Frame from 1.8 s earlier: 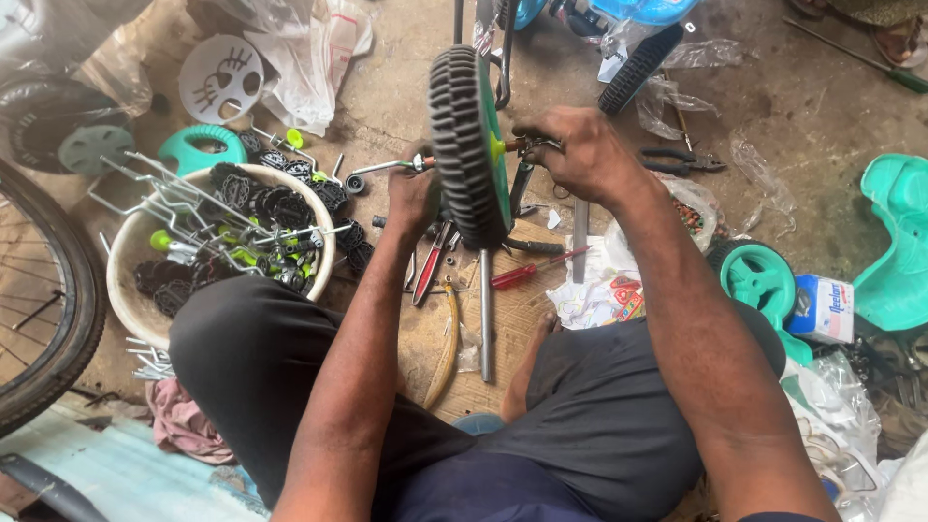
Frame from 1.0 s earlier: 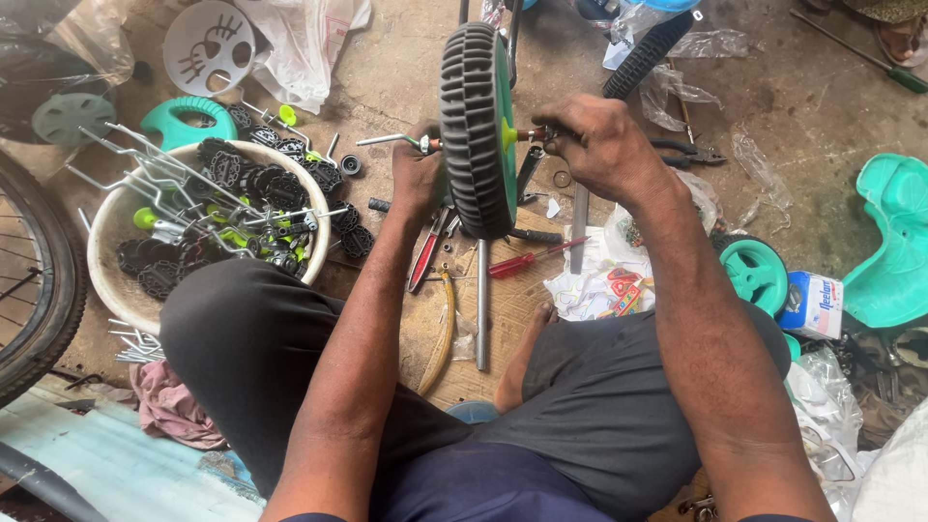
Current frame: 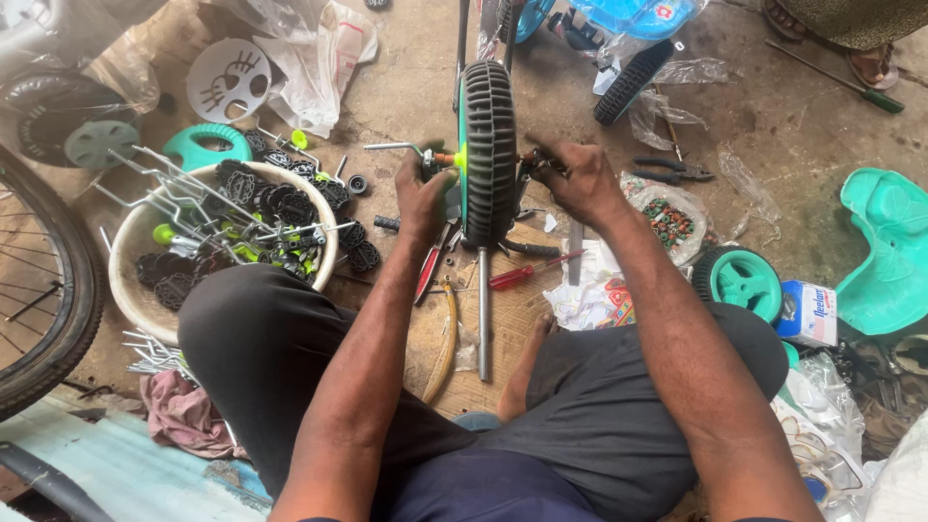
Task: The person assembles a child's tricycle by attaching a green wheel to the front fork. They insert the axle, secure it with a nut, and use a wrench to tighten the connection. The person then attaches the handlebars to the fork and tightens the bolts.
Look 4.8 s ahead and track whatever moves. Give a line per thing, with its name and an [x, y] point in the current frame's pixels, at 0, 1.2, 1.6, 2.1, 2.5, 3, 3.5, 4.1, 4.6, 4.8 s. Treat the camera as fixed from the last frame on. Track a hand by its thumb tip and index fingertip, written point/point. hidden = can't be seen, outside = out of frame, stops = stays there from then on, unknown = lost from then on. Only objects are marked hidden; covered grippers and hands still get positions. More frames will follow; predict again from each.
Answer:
green wheel with black tyre and crank axle: [486, 154] [496, 149] [500, 148] [505, 155] [505, 156] [502, 159] [502, 163] [489, 169] stops
left hand: [447, 172]/[443, 142] [430, 164]/[436, 149] [431, 165]/[435, 149] [434, 167]/[436, 150] [435, 170]/[440, 154] [453, 175]/[452, 167] [443, 186]/[449, 163] [442, 205]/[444, 178] [450, 206]/[445, 201] [451, 206]/[447, 199]
right hand: [532, 170]/[525, 135] [553, 168]/[550, 164] [556, 167]/[554, 159] [552, 181]/[555, 177] [550, 174]/[552, 170] [540, 182]/[543, 160] [551, 182]/[542, 160] [542, 188]/[536, 158] stops

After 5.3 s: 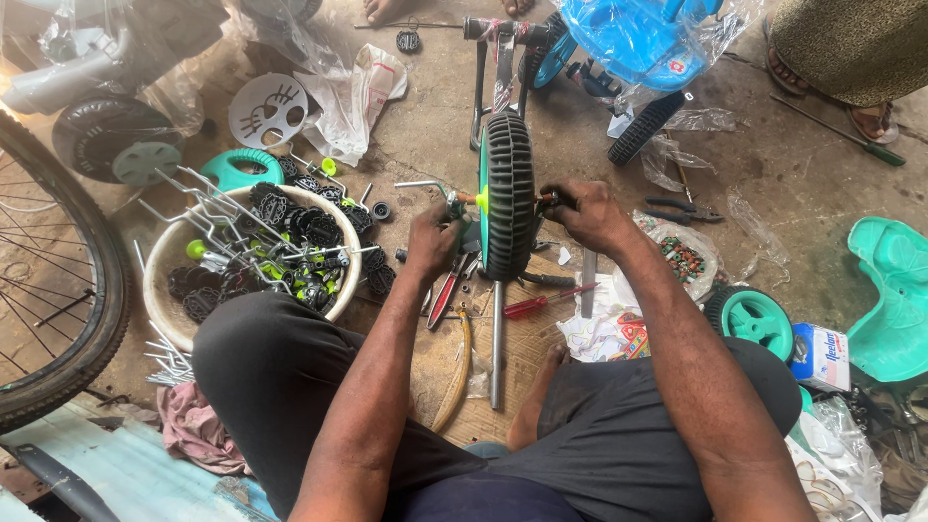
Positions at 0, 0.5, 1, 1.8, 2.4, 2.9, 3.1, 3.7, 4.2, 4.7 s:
green wheel with black tyre and crank axle: [506, 197] [518, 170] [601, 205] [590, 187] [590, 187] [590, 187] [590, 187] [590, 187] [592, 219] [642, 218]
black tricycle frame with fork and handlebars: [494, 280] [498, 266] [495, 249] stops
left hand: [464, 220]/[467, 210] [471, 222]/[471, 217] [438, 195]/[449, 198] [367, 147]/[408, 131] [407, 152]/[434, 151] [371, 158]/[380, 141] [431, 163]/[446, 155] [441, 185]/[448, 181] [409, 96]/[405, 86] [471, 138]/[462, 122]
right hand: [550, 211]/[542, 195] [558, 184]/[557, 173] [617, 237]/[627, 237] [648, 153]/[593, 174] [582, 149]/[535, 170] [601, 150]/[559, 167] [573, 160]/[528, 179] [588, 172]/[553, 189] [600, 261]/[615, 242] [661, 243]/[665, 233]

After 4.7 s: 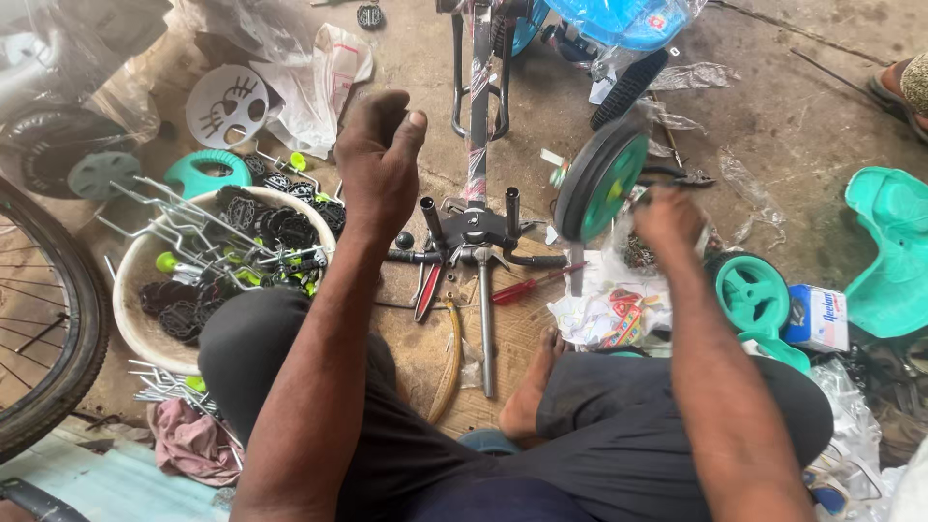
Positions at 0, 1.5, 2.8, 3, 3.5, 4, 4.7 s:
green wheel with black tyre and crank axle: [602, 181] [453, 192] [432, 189] [441, 182] [461, 169] [483, 154] [446, 179]
left hand: [419, 115]/[409, 98] [414, 147]/[422, 127] [398, 140]/[417, 146] [402, 149]/[410, 129] [381, 135]/[390, 112] [356, 115]/[381, 106] [390, 115]/[407, 137]
right hand: [642, 205]/[646, 194] [545, 162]/[542, 151] [547, 159]/[546, 149] [553, 153]/[548, 138] [541, 156]/[538, 145] [530, 158]/[526, 148] [528, 171]/[534, 167]

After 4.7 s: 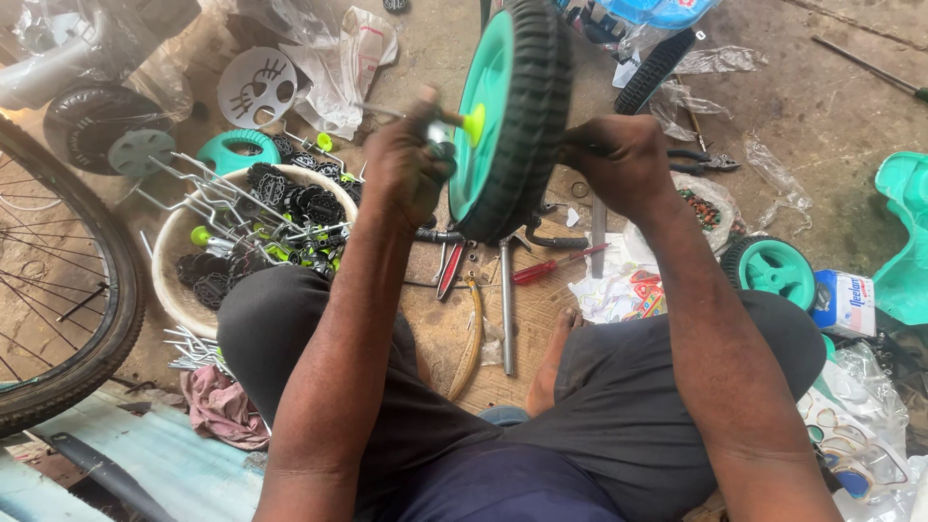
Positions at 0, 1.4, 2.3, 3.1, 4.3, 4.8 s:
green wheel with black tyre and crank axle: [509, 122] [507, 141] [514, 141] [501, 151] stops
black tricycle frame with fork and handlebars: [497, 242] [497, 242] [475, 234] [482, 235] [477, 237] [466, 232]
left hand: [423, 86]/[438, 111] [456, 152]/[455, 147] [461, 174]/[458, 150] [444, 170]/[452, 161] [443, 164]/[446, 154] [447, 165]/[455, 163]
right hand: [558, 150]/[564, 145] [549, 157]/[553, 137] [550, 144]/[559, 148] [542, 153]/[536, 140] [554, 163]/[550, 152] [553, 146]/[548, 136]

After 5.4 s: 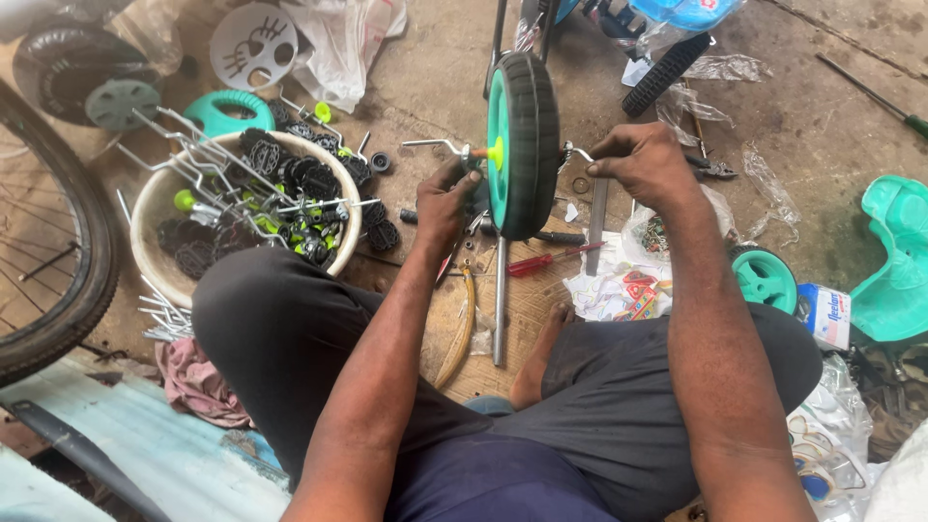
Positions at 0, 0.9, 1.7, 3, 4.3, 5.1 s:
left hand: [478, 174]/[479, 155] [466, 171]/[473, 162] [467, 175]/[477, 161] [449, 161]/[475, 164] [446, 157]/[458, 150] [442, 156]/[456, 162]
right hand: [594, 171]/[594, 157] [611, 142]/[615, 108] [542, 170]/[549, 158] [567, 164]/[563, 146] [560, 170]/[548, 151] [569, 154]/[560, 139]

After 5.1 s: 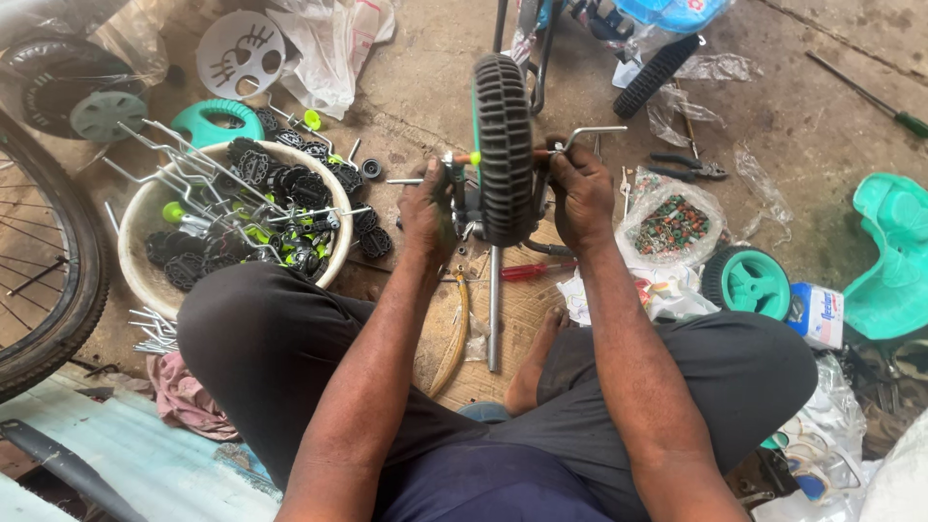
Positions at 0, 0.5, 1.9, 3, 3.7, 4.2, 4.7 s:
green wheel with black tyre and crank axle: [503, 151] [505, 157] [510, 161] [508, 155] [479, 142] [457, 135] [452, 144]
black tricycle frame with fork and handlebars: [487, 241] [490, 250] [500, 254] [505, 249] [516, 231] [546, 251] [537, 253]
left hand: [432, 162]/[447, 167] [435, 163]/[450, 167] [468, 194]/[453, 176] [461, 173]/[461, 152] [439, 155]/[424, 119] [531, 220]/[511, 181] [513, 168]/[511, 160]
right hand: [559, 156]/[549, 141] [559, 177]/[552, 148] [559, 175]/[556, 156] [543, 182]/[538, 160] [528, 177]/[526, 170] [501, 163]/[516, 177] [513, 176]/[513, 164]

